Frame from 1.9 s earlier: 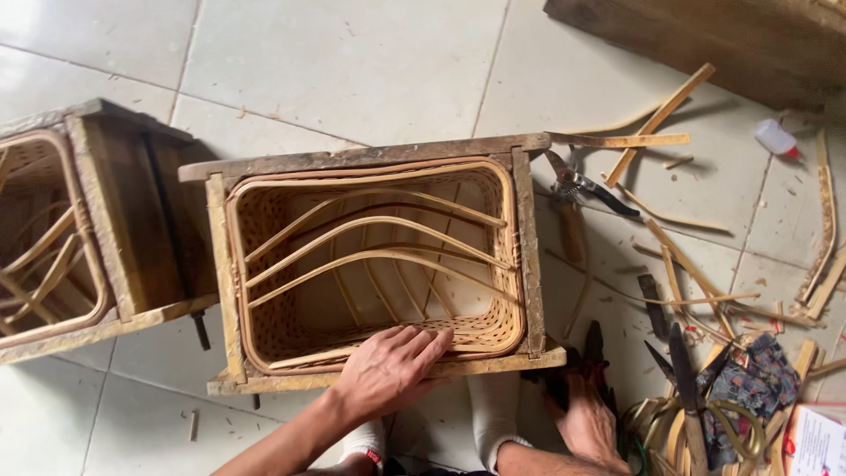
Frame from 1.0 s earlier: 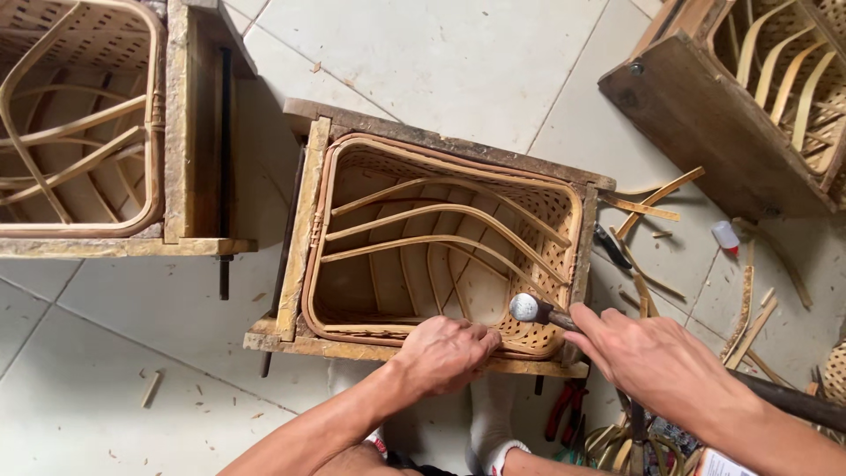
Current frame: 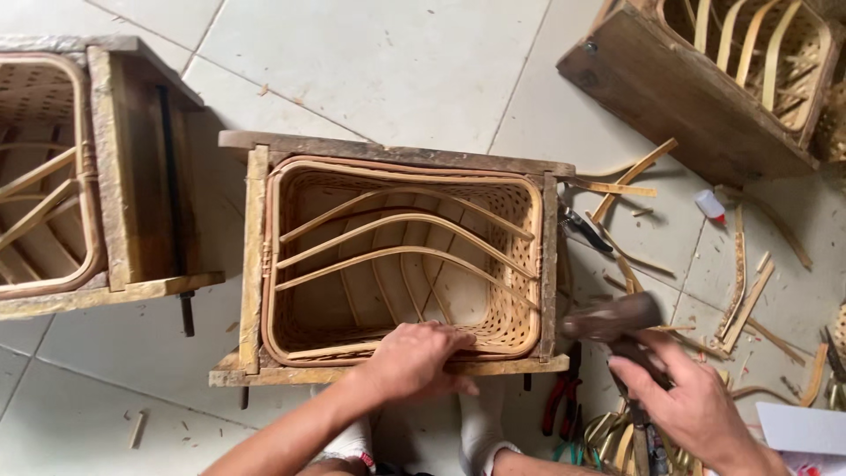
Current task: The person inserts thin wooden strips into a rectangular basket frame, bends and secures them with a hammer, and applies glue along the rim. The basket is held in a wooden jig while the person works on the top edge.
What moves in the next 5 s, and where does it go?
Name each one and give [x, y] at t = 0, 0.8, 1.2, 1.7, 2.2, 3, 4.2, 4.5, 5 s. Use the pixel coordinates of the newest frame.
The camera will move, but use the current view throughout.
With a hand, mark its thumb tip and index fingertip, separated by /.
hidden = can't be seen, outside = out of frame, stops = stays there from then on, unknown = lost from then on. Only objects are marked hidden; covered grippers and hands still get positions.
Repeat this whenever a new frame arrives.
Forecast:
ball-peen hammer: [637, 349] [563, 345] [554, 288] [545, 224] [582, 272] [506, 421] [505, 408] stops
thin bamboo strip: [611, 188] [611, 188] [611, 188] [611, 188] [611, 188] [611, 188] [611, 188] [611, 188] [587, 203]
left hand: [464, 386]/[463, 344] [492, 337]/[494, 324] [514, 333]/[496, 323] [438, 209]/[437, 153] [412, 162]/[413, 154] [486, 319]/[491, 286] [502, 328]/[509, 324] [509, 324]/[517, 319] [396, 396]/[412, 329]
right hand: [612, 375]/[621, 339] [551, 348]/[543, 338] [548, 295]/[536, 284] [534, 219]/[522, 221] [570, 286]/[564, 295] [496, 433]/[511, 415] [388, 274]/[394, 278] [391, 260]/[405, 270] [530, 199]/[535, 185]

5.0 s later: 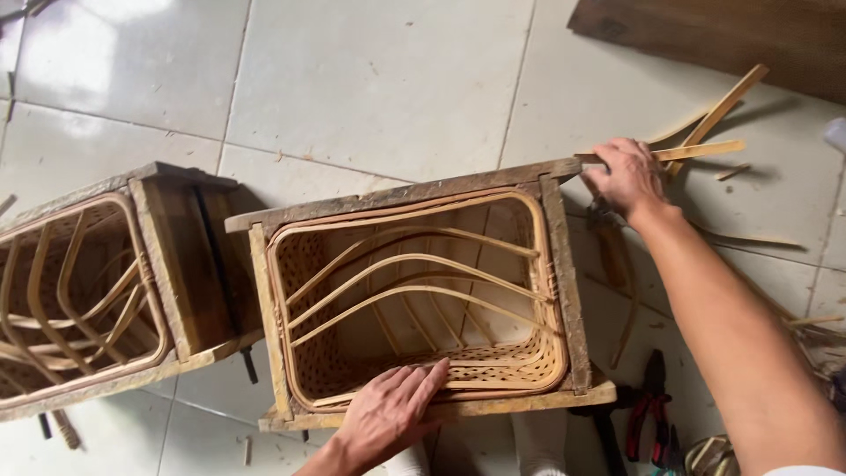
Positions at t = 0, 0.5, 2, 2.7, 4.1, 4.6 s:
thin bamboo strip: [668, 153] [624, 320] [489, 284] [505, 250] stops
thin bamboo strip: [714, 116] [714, 116] [714, 116] [714, 116] [491, 265] [499, 275]
left hand: [440, 423]/[440, 356] [434, 413]/[428, 378] [468, 206]/[427, 177] [462, 204]/[422, 171] [444, 405]/[439, 374] [414, 313]/[444, 284]
right hand: [589, 168]/[593, 149] [627, 208]/[636, 161] [481, 228]/[485, 202] [520, 205]/[530, 218] [490, 221]/[489, 184] [477, 232]/[478, 197]

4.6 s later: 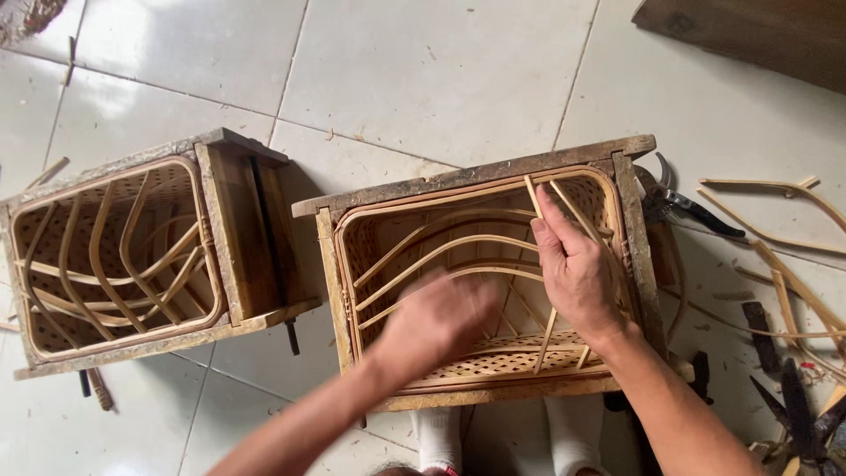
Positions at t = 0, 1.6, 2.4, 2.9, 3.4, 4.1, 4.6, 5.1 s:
woven basket in wooden jig: [485, 282] [506, 257] [504, 261] [513, 253] [512, 264] [534, 232] [518, 230] [554, 240]
thin bamboo strip: [555, 271] [589, 230] stops
thin bamboo strip: [787, 185] [792, 253] [523, 252] [530, 261] [547, 237] stops
thin bamboo strip: [767, 238] [767, 238] [767, 238] [767, 238] [794, 215] [543, 231] [477, 243] [490, 260]
left hand: [466, 304]/[501, 277] [461, 392]/[463, 351] [452, 301]/[461, 273] [458, 199]/[489, 160] [448, 328]/[453, 282] [462, 377]/[455, 334] [450, 366]/[447, 328] [410, 194]/[437, 160]
right hand: [536, 227]/[538, 193] [793, 134]/[790, 112] [493, 209]/[495, 182] [494, 216]/[491, 197] [718, 178]/[722, 165] [540, 190]/[541, 149] [463, 209]/[461, 173] [453, 214]/[451, 191]

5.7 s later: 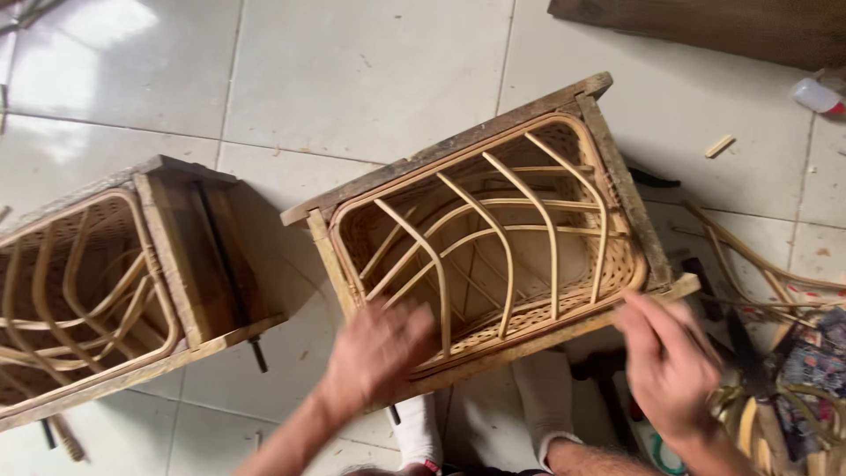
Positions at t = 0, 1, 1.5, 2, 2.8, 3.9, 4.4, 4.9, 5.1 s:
ball-peen hammer: [608, 390] [590, 401] [531, 393] [489, 389] [654, 330] [642, 344] [699, 337] [558, 376] [482, 390]
left hand: [410, 329]/[427, 299] [420, 387]/[442, 353] [424, 396]/[445, 357] [422, 392]/[409, 358] [428, 388]/[416, 350] [428, 384]/[417, 346] [427, 372]/[407, 329] [376, 359]/[348, 318] [344, 347]/[352, 321]
right hand: [595, 321]/[605, 293] [589, 398]/[581, 359] [535, 402]/[512, 351] [509, 407]/[477, 357] [641, 356]/[640, 327] [638, 358]/[638, 327] [691, 351]/[697, 335] [565, 398]/[545, 346] [508, 412]/[473, 362]

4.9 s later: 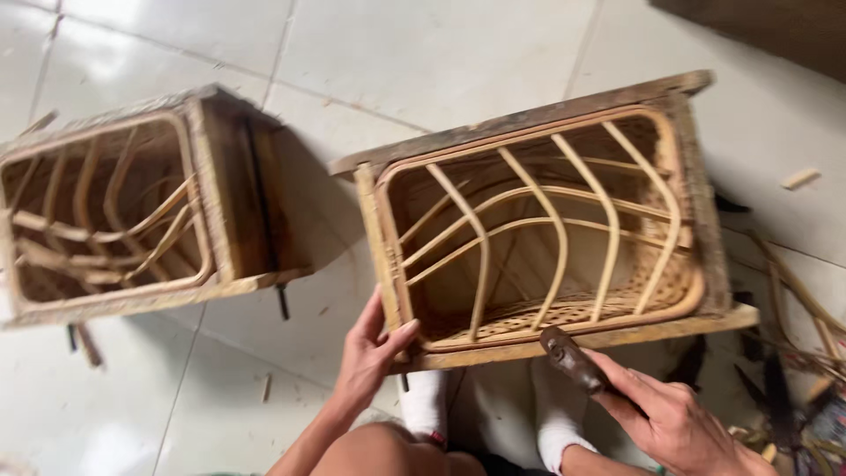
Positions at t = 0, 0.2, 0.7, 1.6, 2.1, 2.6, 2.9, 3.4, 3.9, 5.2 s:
woven basket in wooden jig: [539, 227] [544, 226] [557, 235] [539, 252] [522, 255] [518, 254] [538, 229] [546, 244] [509, 153] [490, 122]
ball-peen hammer: [595, 381] [512, 380] [401, 284] [612, 112] [705, 96] [774, 195] [773, 360] [710, 382] [841, 191] [718, 320]
left hand: [410, 328]/[387, 283] [380, 310]/[388, 286] [364, 308]/[387, 286] [458, 101]/[431, 153] [484, 101]/[452, 156] [484, 106]/[469, 120] [491, 334]/[505, 306] [487, 367]/[509, 334] [370, 216]/[369, 178] [498, 306]/[491, 274]
right hand: [598, 404]/[588, 349] [538, 406]/[511, 350] [409, 301]/[389, 256] [600, 126]/[594, 134] [688, 115]/[676, 110] [764, 209]/[742, 204] [755, 374]/[751, 357] [701, 390]/[712, 351] [793, 202]/[801, 182] [697, 312]/[715, 319]

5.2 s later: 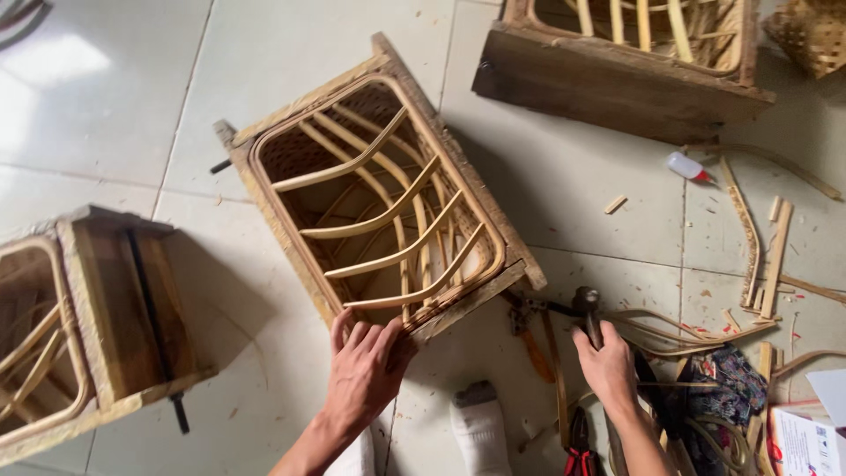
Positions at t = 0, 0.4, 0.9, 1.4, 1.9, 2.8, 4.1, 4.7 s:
woven basket in wooden jig: [379, 201] [383, 191] [394, 202] [378, 250] [364, 255] [380, 252] [383, 246] [392, 254]
ball-peen hammer: [592, 328] [617, 316] [614, 328] [614, 328] [605, 307] [478, 387] [465, 204] [348, 109]
pruning shears with black and yellow handles: [524, 308] [524, 308] [548, 360] [672, 296] [636, 278] [636, 278] [636, 278] hidden
left hand: [413, 343]/[401, 315] [408, 334]/[393, 305] [413, 346]/[396, 322] [383, 397]/[370, 369] [318, 377]/[297, 349] [323, 376]/[302, 347] [326, 361]/[303, 341] [338, 367]/[313, 349]
right hand: [578, 326]/[593, 330] [598, 330]/[608, 309] [589, 359]/[593, 342] [674, 307]/[693, 307] [604, 328]/[629, 313] [506, 406]/[493, 375] [491, 223]/[491, 228] [375, 122]/[387, 144]

